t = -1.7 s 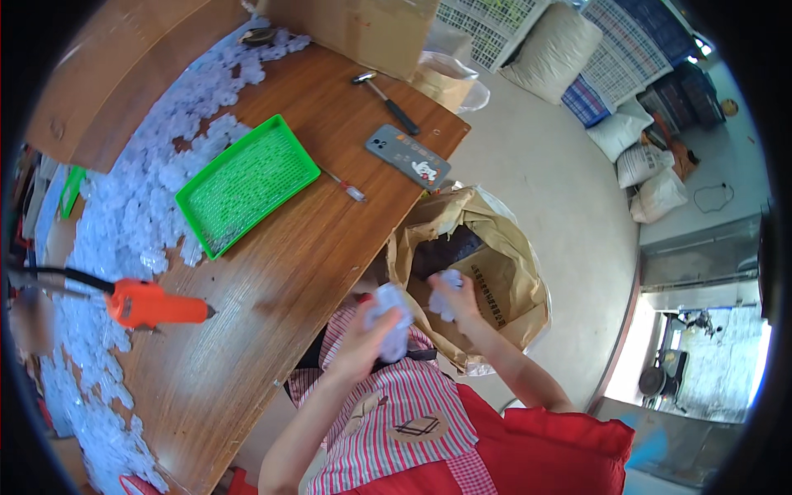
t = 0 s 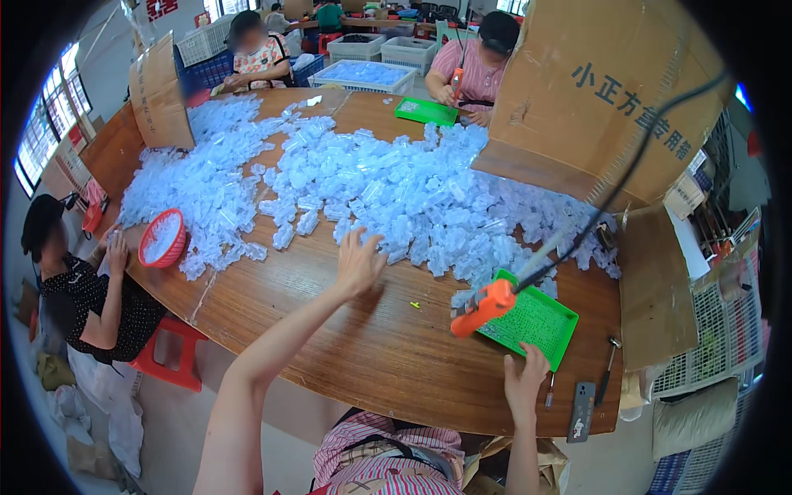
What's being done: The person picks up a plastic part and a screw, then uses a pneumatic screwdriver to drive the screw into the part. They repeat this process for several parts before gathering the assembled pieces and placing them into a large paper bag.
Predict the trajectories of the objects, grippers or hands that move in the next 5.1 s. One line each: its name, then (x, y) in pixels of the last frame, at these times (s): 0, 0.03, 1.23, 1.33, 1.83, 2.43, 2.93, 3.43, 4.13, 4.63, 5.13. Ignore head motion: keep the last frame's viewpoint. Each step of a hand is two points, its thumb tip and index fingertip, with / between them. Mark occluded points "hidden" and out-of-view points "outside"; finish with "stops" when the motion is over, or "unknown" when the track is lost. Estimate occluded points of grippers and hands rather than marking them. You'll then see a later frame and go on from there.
green screw tray: (530, 322) (530, 322) (523, 325) (522, 325) (523, 326) (509, 338) (471, 355) (477, 357) stops
left hand: (385, 259)/(382, 239) (384, 250)/(380, 230) (457, 262)/(458, 243) (465, 271)/(466, 249) (419, 317)/(433, 295) (448, 301)/(465, 276) (404, 302)/(419, 281) (378, 306)/(390, 299) (353, 301)/(356, 257) (418, 253)/(414, 228) (397, 281)/(404, 269)
right hand: (514, 360)/(527, 346) (506, 359)/(520, 345) (556, 338)/(575, 336) (560, 339)/(571, 336) (560, 342)/(563, 339) (553, 357)/(554, 355) (519, 367)/(521, 367) (535, 330)/(554, 321) (445, 243)/(464, 240) (473, 258)/(477, 256) (473, 259)/(471, 249)

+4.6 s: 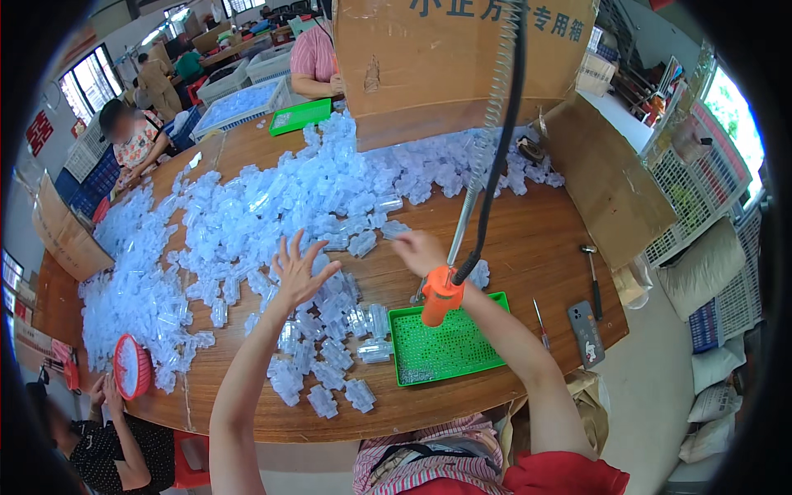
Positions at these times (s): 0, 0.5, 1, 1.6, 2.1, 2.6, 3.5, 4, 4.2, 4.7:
orange pneumatic screwdriver: (441, 295) (441, 295) (441, 295) (441, 295) (441, 295) (441, 295) (445, 276) (488, 315) (486, 327) (497, 345)
green screw tray: (450, 339) (450, 339) (450, 339) (450, 339) (443, 337) (431, 337) stops
clear plastic part: hidden hidden hidden hidden (370, 413) (378, 410) (421, 388) stops
left hand: (336, 267)/(321, 244) (330, 304)/(332, 287) (355, 430)/(348, 387) (367, 426)/(349, 390) (376, 424)/(366, 403) (404, 418)/(364, 380) (434, 398)/(409, 359) (429, 399)/(410, 359) (428, 398)/(409, 362) (428, 398)/(412, 365)
right hand: (391, 244)/(395, 238) (390, 246)/(387, 234) (326, 246)/(329, 236) (408, 231)/(389, 244) (484, 329)/(491, 306) (414, 362)/(409, 346) (415, 308)/(412, 252) (452, 335)/(437, 319) (466, 345)/(435, 328) (485, 361)/(445, 344)

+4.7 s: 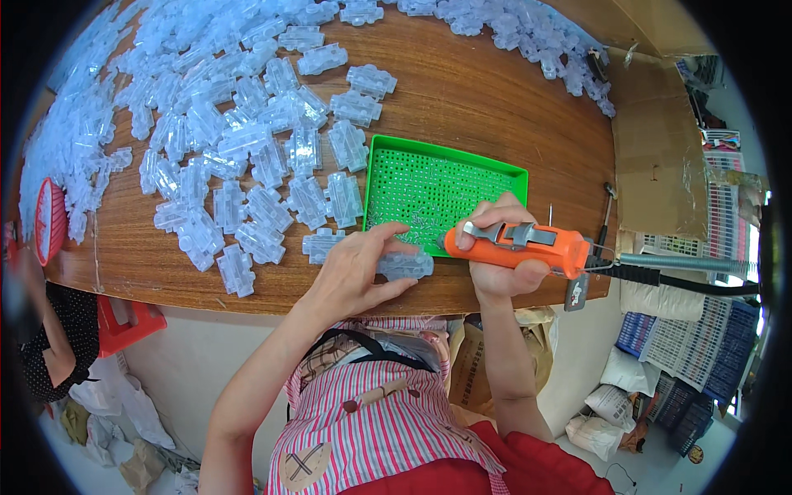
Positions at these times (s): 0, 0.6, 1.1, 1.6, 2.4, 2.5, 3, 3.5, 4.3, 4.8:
orange pneumatic screwdriver: (517, 246) (533, 267) (528, 304) (504, 319) (526, 238) (519, 234) (516, 232) (552, 299) (517, 288) (495, 297)
clear plastic part: (406, 264) (406, 264) (405, 264) (406, 264) (399, 296) stops
clear plastic part: (323, 245) (323, 245) (323, 245) (323, 245) (340, 246) (338, 247) (370, 274) (394, 252) stops
left hand: (407, 281)/(403, 229) (409, 282)/(400, 228) (411, 279)/(403, 227) (411, 277)/(404, 230) (328, 285)/(343, 262) (313, 275)/(330, 255) (366, 286)/(366, 263) (389, 254)/(384, 236) (394, 272)/(390, 236) (395, 269)/(389, 236)
right hand: (544, 275)/(472, 218) (571, 309)/(488, 240) (540, 410)/(458, 288) (474, 424)/(418, 298) (551, 273)/(485, 215) (536, 270)/(476, 214) (530, 263)/(472, 215) (592, 385)/(515, 271) (422, 287)/(431, 272) (447, 395)/(395, 272)

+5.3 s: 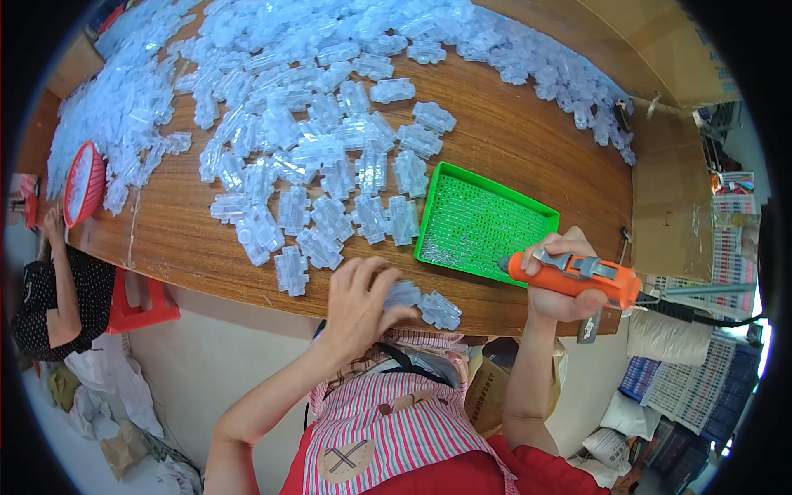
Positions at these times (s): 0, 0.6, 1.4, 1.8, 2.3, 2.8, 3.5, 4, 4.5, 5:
orange pneumatic screwdriver: (573, 276) (551, 261) (579, 321) (546, 321) (519, 326) (577, 282) (552, 262) (557, 268) (597, 325) (597, 327)
clear plastic part: (370, 217) (370, 235) (449, 273) (448, 274) (445, 271) (409, 274) (396, 269) (387, 266) stops
clear plastic part: (402, 219) (402, 219) (402, 219) (402, 219) (402, 219) (402, 219) (424, 256) (454, 273) (432, 266) (464, 276)
left hand: (406, 306)/(394, 273) (352, 241)/(373, 221) (444, 288)/(448, 238) (448, 289)/(443, 240) (448, 286)/(448, 244) (395, 261)/(398, 242) (402, 273)/(427, 233) (441, 293)/(459, 228) (432, 288)/(436, 245) (451, 293)/(476, 227)
right hand: (606, 313)/(547, 245) (565, 280)/(516, 237) (610, 389)/(563, 290) (561, 386)/(508, 288) (517, 370)/(475, 286) (600, 317)/(548, 250) (562, 280)/(519, 238) (578, 293)/(526, 241) (631, 395)/(590, 300) (630, 394)/(590, 301)

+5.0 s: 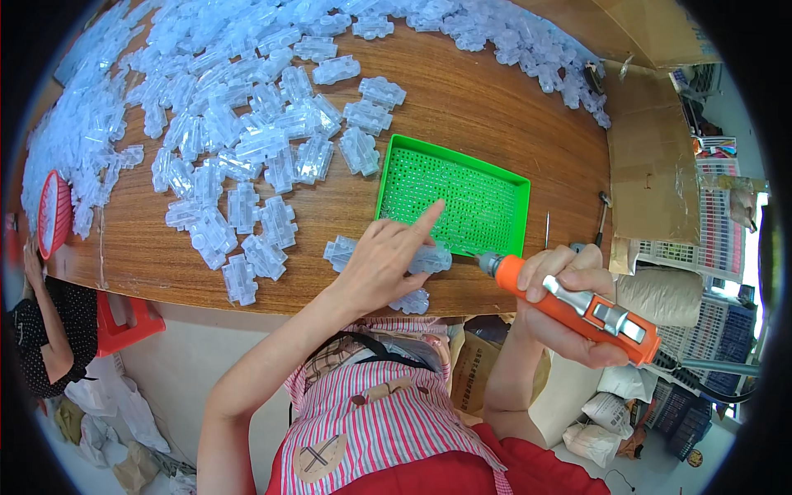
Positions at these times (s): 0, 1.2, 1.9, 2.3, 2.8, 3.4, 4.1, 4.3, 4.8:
orange pneumatic screwdriver: (579, 308) (557, 279) (555, 245) (535, 236) (527, 232) (526, 233) (502, 305) (479, 311) (535, 283)
clear plastic part: (428, 257) (437, 276) (399, 268) stops
clear plastic part: (359, 151) (359, 151) (367, 158) (376, 160) (399, 237) (407, 253) (405, 253) (407, 251) (418, 264)
left hand: (420, 275)/(438, 203) (433, 288)/(448, 238) (348, 154)/(367, 136) (360, 184)/(362, 151) (380, 237)/(390, 227) (395, 274)/(405, 241) (401, 271)/(411, 238) (402, 269)/(412, 235) (412, 281)/(419, 244)
right hand: (620, 381)/(568, 280) (611, 335)/(522, 260) (576, 270)/(519, 212) (554, 258)/(501, 210) (546, 251)/(493, 208) (537, 252)/(492, 206) (521, 381)/(461, 268) (483, 389)/(435, 273) (592, 338)/(498, 256)

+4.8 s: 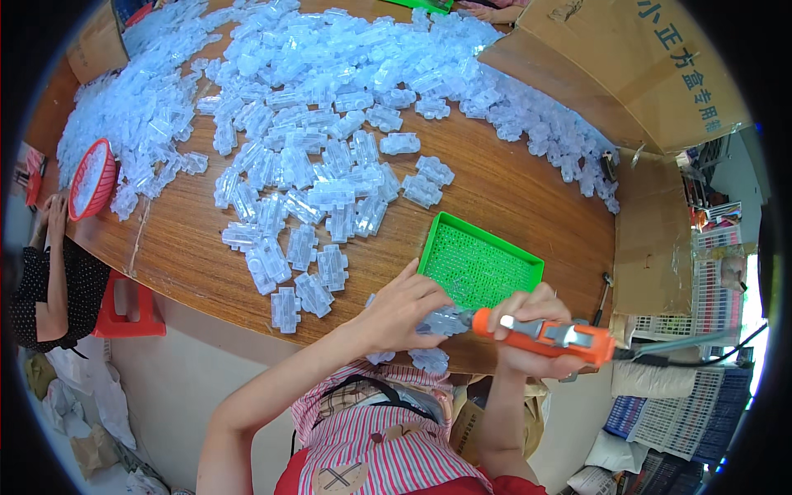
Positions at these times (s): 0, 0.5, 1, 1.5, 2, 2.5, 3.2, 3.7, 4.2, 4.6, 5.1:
orange pneumatic screwdriver: (544, 335) (568, 319) (559, 306) (542, 300) (538, 302) (529, 358) (486, 359) (569, 318) (570, 323) (557, 307) (539, 302)
clear plastic part: (444, 322) (396, 263) (390, 272) stops
clear plastic part: (370, 214) (370, 214) (370, 217) (410, 264) (429, 309) (425, 309) (426, 309) (406, 252) (401, 245) stops
left hand: (437, 336)/(447, 305) (396, 278)/(390, 249) (366, 213)/(381, 212) (386, 269)/(392, 250) (420, 315)/(425, 297) (421, 324)/(428, 297) (427, 323)/(431, 296) (410, 266)/(397, 234) (388, 227)/(388, 202) (320, 208)/(324, 175) (398, 332)/(428, 297)
right hand: (586, 377)/(518, 315) (593, 342)/(546, 295) (573, 318)/(536, 284) (555, 312)/(515, 280) (546, 315)/(512, 279) (488, 339)/(505, 333) (442, 336)/(448, 327) (609, 362)/(552, 295) (594, 347)/(552, 294) (570, 320)/(533, 284) (549, 313)/(514, 282)

